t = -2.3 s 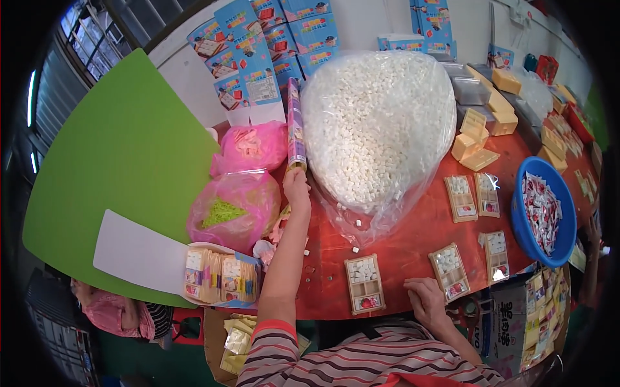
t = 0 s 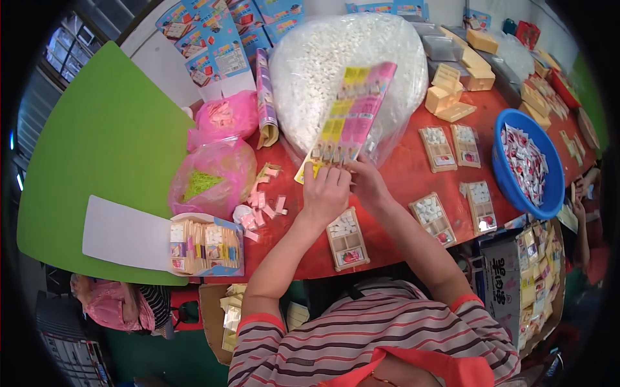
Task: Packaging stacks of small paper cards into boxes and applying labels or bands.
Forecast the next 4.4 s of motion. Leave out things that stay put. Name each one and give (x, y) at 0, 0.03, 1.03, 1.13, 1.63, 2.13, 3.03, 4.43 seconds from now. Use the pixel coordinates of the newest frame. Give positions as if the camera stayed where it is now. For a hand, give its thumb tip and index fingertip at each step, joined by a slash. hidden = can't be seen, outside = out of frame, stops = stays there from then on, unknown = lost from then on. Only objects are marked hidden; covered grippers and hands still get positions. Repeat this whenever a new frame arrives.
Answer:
multicolored label sheet: (349, 118) (348, 126) (345, 129) (346, 136) (345, 142) (287, 105) (385, 182) (318, 140)
left hand: (342, 175)/(340, 175) (345, 179)/(341, 180) (298, 186)/(297, 181) (296, 187)/(294, 184) (254, 193)/(250, 191) (173, 139)/(172, 137) (300, 156)/(295, 90) (242, 136)/(245, 120)
right hand: (346, 165)/(340, 154) (347, 166)/(341, 154) (362, 181)/(360, 158) (364, 178)/(369, 154) (398, 122)/(402, 104) (381, 101)/(370, 96) (348, 149)/(349, 138) (435, 122)/(407, 117)

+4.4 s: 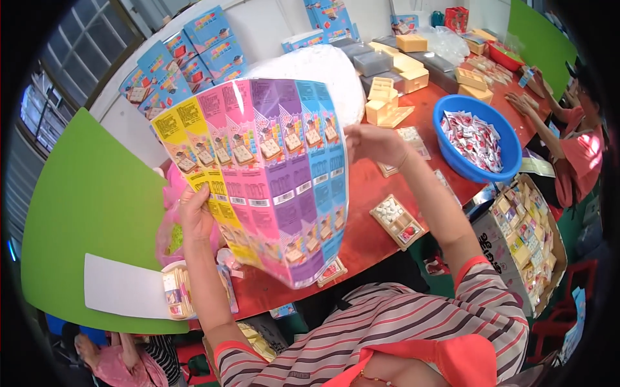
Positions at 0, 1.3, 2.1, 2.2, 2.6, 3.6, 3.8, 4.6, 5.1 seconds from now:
multicolored label sheet: (263, 174) (287, 195) (312, 202) (317, 204) (370, 213) (481, 217) (482, 219) (380, 275) (223, 270)
left hand: (202, 185)/(203, 171) (230, 225)/(234, 213) (229, 226)/(231, 217) (228, 226)/(232, 215) (302, 177)/(309, 157) (401, 219)/(407, 208) (400, 219)/(406, 209) (303, 294)/(307, 285) (181, 341)/(182, 333)
right hand: (359, 130)/(335, 134) (358, 160)/(350, 161) (373, 178)/(368, 163) (374, 186)/(372, 165) (424, 186)/(428, 185) (434, 229)/(438, 206) (427, 231)/(436, 220) (447, 259)/(441, 251) (315, 272)/(303, 253)

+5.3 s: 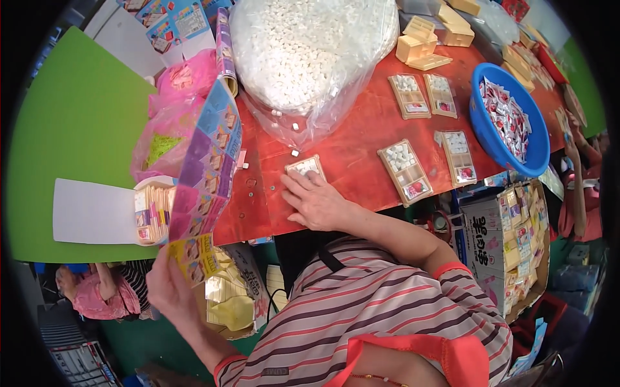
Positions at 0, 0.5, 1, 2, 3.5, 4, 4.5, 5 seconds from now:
multicolored label sheet: (205, 179) (272, 182) (268, 185) (253, 190) (249, 184) (250, 183) (254, 174) (254, 173)
yellow label strip: hidden hidden hidden (234, 238) (230, 232) (231, 230) (238, 181) (265, 118)
wrapped beige candy tray: (309, 182) (338, 171) (339, 177) stops
left hand: (170, 260)/(167, 246) (287, 242)/(285, 227) (270, 270)/(266, 265) (263, 255)/(274, 252) (263, 246)/(274, 244) (266, 243)/(274, 240) (259, 246)/(269, 243) (268, 256)/(275, 258)
right hand: (293, 218)/(284, 193) (323, 205)/(316, 185) (297, 211)/(283, 202) (276, 251)/(269, 247) (269, 243)/(268, 238) (272, 239)/(271, 236) (251, 156)/(251, 162) (287, 96)/(280, 103)

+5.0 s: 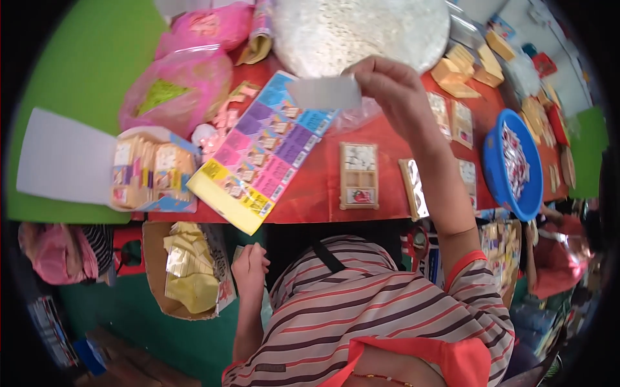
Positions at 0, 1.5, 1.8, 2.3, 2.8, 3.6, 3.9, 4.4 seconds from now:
yellow label strip: (325, 93) (369, 228) (360, 215) (355, 191) (351, 179) hidden hidden hidden
left hand: (260, 243)/(265, 245) (359, 228)/(364, 217) (338, 211)/(344, 207) (323, 183)/(324, 175) (324, 177)/(322, 175) (350, 196)/(338, 157) (347, 194)/(348, 158) (349, 191)/(350, 160)
right hand: (359, 79)/(346, 83) (376, 232)/(379, 226) (374, 217)/(375, 207) (375, 187)/(378, 185) (368, 175)/(374, 175) (337, 171)/(341, 163) (345, 161)/(349, 154) (338, 137)/(344, 127)

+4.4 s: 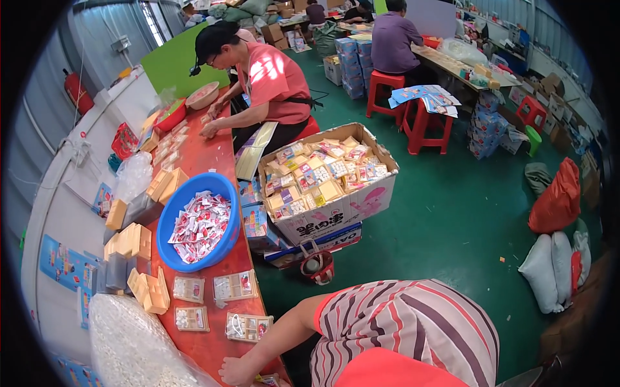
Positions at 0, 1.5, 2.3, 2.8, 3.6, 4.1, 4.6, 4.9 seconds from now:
yellow label strip: hidden (267, 380) (264, 386) outside outside outside outside outside
wrapped beige candy tray: (266, 381) (263, 383) outside outside outside outside outside outside
left hand: (278, 378)/(252, 385) (290, 371)/(259, 377) outside outside outside outside outside outside
right hand: (242, 385)/(233, 380) (247, 385)/(247, 380) (241, 379)/(233, 382) outside outside outside outside outside

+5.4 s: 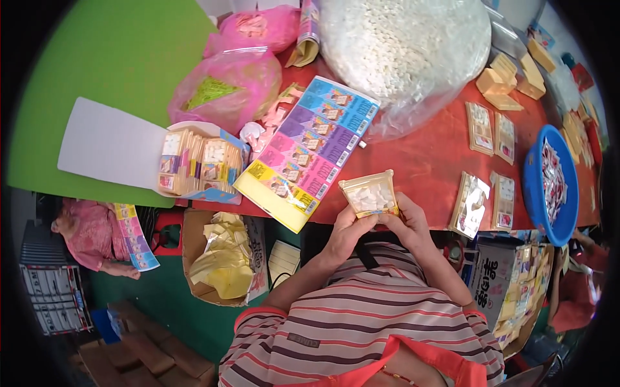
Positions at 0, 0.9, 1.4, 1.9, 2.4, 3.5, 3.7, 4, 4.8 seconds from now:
multicolored label sheet: (308, 150) (309, 149) (307, 140) (360, 124) (372, 99) stops
yellow label strip: (376, 211) (257, 221) (308, 216) (280, 193) (270, 176) stops
wrapped beige candy tray: (371, 197) (250, 216) (304, 207) (278, 185) (269, 168) (271, 175) stops
wrapped beige candy tray: (470, 204) (470, 204) (470, 204) (470, 204) (470, 204) (428, 186) (427, 184) (425, 183) (431, 192)
left hand: (372, 217)/(380, 201) (260, 227)/(249, 212) (300, 219)/(301, 203) (276, 196)/(276, 185) (276, 189)/(263, 170) (398, 193)/(407, 172) (399, 192)/(406, 170) (399, 190)/(404, 167) (403, 195)/(413, 172)
right hand: (381, 216)/(379, 207) (357, 159)/(360, 141) (343, 143)/(355, 114) (418, 91)/(419, 69) (404, 115)/(411, 94) (423, 192)/(437, 169) (418, 196)/(431, 172) (412, 201)/(422, 175) (446, 179)/(445, 153)

